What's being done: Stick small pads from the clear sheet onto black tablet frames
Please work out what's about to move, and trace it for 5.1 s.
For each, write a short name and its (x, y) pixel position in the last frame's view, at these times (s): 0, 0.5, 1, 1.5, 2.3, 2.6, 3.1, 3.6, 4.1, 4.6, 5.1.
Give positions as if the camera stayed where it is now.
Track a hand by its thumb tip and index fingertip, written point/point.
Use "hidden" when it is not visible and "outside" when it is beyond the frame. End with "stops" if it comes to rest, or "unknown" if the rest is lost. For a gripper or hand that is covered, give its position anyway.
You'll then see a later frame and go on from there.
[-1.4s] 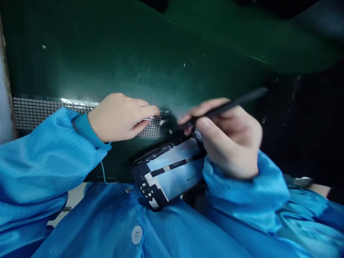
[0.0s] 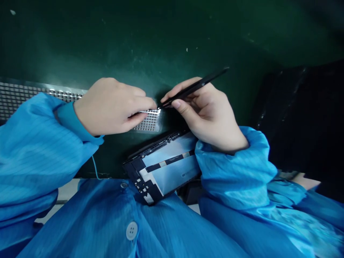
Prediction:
black tweezers: (192, 87) (194, 162) (187, 170) (194, 93) (231, 141) (234, 148) (195, 97) (256, 133) (238, 140) (196, 103) (274, 156)
clear sheet of small pads: (75, 106) (76, 105) (78, 105) (75, 105) (84, 103) (84, 104) (76, 102) (80, 102) (84, 103) (78, 102) (75, 108)
left hand: (146, 113)/(151, 112) (143, 112)/(150, 108) (144, 109)/(152, 108) (144, 109)/(151, 109) (150, 108)/(150, 104) (151, 108)/(150, 106) (146, 108)/(147, 107) (147, 108)/(150, 107) (150, 108)/(151, 105) (158, 114)/(147, 109) (163, 130)/(149, 112)
right hand: (167, 101)/(166, 98) (171, 161)/(172, 157) (164, 158)/(164, 152) (169, 108)/(167, 102) (200, 137)/(204, 131) (197, 141)/(202, 133) (169, 111)/(166, 105) (225, 128)/(224, 125) (202, 137)/(205, 131) (171, 113)/(165, 109) (249, 153)/(244, 150)

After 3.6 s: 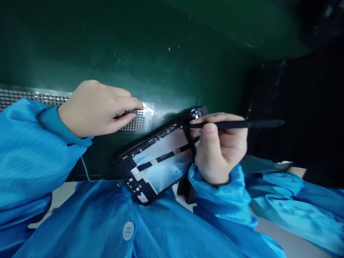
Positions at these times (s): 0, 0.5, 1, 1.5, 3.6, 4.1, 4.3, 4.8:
black tablet frame: hidden hidden hidden hidden hidden (156, 117) (167, 172) (146, 162)
black tweezers: (234, 125) (219, 133) (176, 100) (254, 146) hidden hidden (338, 199) (170, 99)
clear sheet of small pads: (67, 106) (72, 107) (65, 106) (63, 112) (63, 112) (63, 112) (63, 112) (59, 107)
left hand: (134, 108)/(138, 107) (136, 108)/(139, 105) (142, 113)/(137, 109) (148, 128)/(137, 112) (79, 43)/(77, 34) (134, 118)/(132, 93) (162, 168)/(160, 148) (134, 115)/(131, 115)
right hand: (206, 122)/(205, 120) (188, 132)/(189, 126) (154, 111)/(150, 107) (231, 145)/(227, 142) unknown

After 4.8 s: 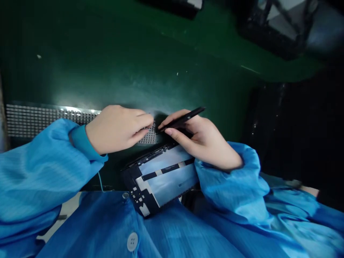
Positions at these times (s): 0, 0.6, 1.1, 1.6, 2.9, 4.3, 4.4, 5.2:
black tweezers: (182, 120) (191, 162) (173, 176) (186, 127) (184, 131) (190, 136) (179, 133) (235, 146)
clear sheet of small pads: (81, 122) (80, 121) (84, 120) (84, 121) (85, 121) (84, 117) stops
right hand: (162, 130)/(159, 126) (166, 162)/(166, 154) (151, 172)/(150, 168) (162, 135)/(161, 131) (163, 139)/(162, 134) (169, 143)/(167, 139) (161, 142)/(158, 138) (205, 142)/(207, 141)

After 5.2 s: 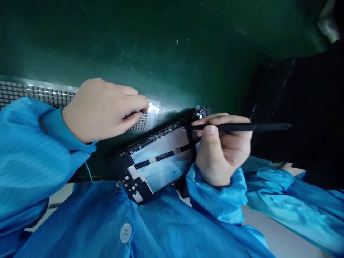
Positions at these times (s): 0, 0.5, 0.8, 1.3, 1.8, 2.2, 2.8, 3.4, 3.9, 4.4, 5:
black tablet frame: (159, 156) (159, 156) (159, 156) (159, 156) (172, 154) (169, 151) (195, 159) outside outside stops
black tablet frame: hidden hidden hidden hidden hidden hidden outside outside outside (179, 164) (156, 165)
black tweezers: (239, 127) (227, 134) (179, 124) (214, 120) (248, 174) (244, 176) hidden hidden hidden outside (175, 79)
clear sheet of small pads: (69, 102) (67, 101) (65, 102) (61, 102) (64, 101) (64, 101) (64, 101) (80, 117) (57, 113) (57, 113) (56, 116)
left hand: (139, 110)/(137, 112) (139, 109)/(137, 110) (137, 109)/(137, 112) (139, 110)/(138, 110) (152, 165)/(139, 144) (147, 169)/(141, 135) (186, 159)/(165, 134) (127, 105)/(122, 106) unknown
right hand: (204, 125)/(206, 123) (189, 131)/(196, 126) (157, 131)/(155, 126) (185, 127)/(185, 123) (221, 168)/(226, 168) (215, 168)/(223, 168) (196, 182)/(217, 168) outside unknown

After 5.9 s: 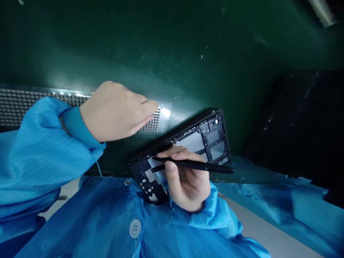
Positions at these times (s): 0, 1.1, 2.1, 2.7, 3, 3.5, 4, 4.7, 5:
black tweezers: (193, 165) (218, 94) (194, 101) (224, 98) (251, 140) (258, 128) (194, 104) (255, 133) (264, 127)
clear sheet of small pads: (81, 110) (80, 107) (78, 107) (80, 106) (86, 106) (87, 107) (83, 106) (90, 107) (89, 107)
left hand: (152, 114)/(144, 113) (144, 113)/(144, 110) (147, 112)/(143, 109) (145, 114)/(144, 110) (147, 111)/(146, 110) (148, 113)/(145, 110) (146, 111)/(145, 111) (151, 111)/(147, 109) (159, 115)/(147, 110)
right hand: (166, 162)/(167, 157) (184, 112)/(184, 105) (170, 116)/(168, 111) (185, 113)/(184, 108) (211, 138)/(215, 132) (196, 129)/(200, 122) (166, 117)/(165, 114) (216, 131)/(218, 126) (198, 128)/(200, 120)

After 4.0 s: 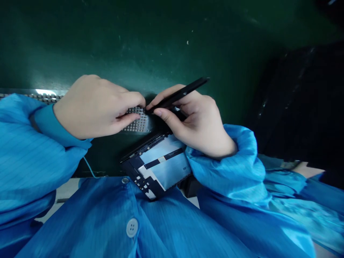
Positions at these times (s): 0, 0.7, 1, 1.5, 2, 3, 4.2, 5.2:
black tablet frame: (160, 161) (160, 161) (160, 161) (160, 161) (189, 155) (189, 155) hidden hidden
black tweezers: (178, 95) (242, 120) (247, 112) (177, 103) (270, 164) (268, 185) hidden (178, 88)
clear sheet of small pads: (63, 108) (71, 108) (69, 108) (63, 108) (89, 116) (89, 116) (55, 122) (70, 121)
left hand: (133, 107)/(134, 107) (137, 106)/(135, 105) (144, 110)/(136, 106) (144, 110)/(132, 108) (166, 161)/(144, 135) (172, 158)/(153, 135) (142, 95)/(133, 88) (132, 111)/(134, 108)
right hand: (152, 111)/(150, 108) (203, 121)/(206, 115) (183, 119)/(183, 111) (151, 114)/(147, 111) (241, 160)/(240, 157) (247, 173)/(245, 176) unknown

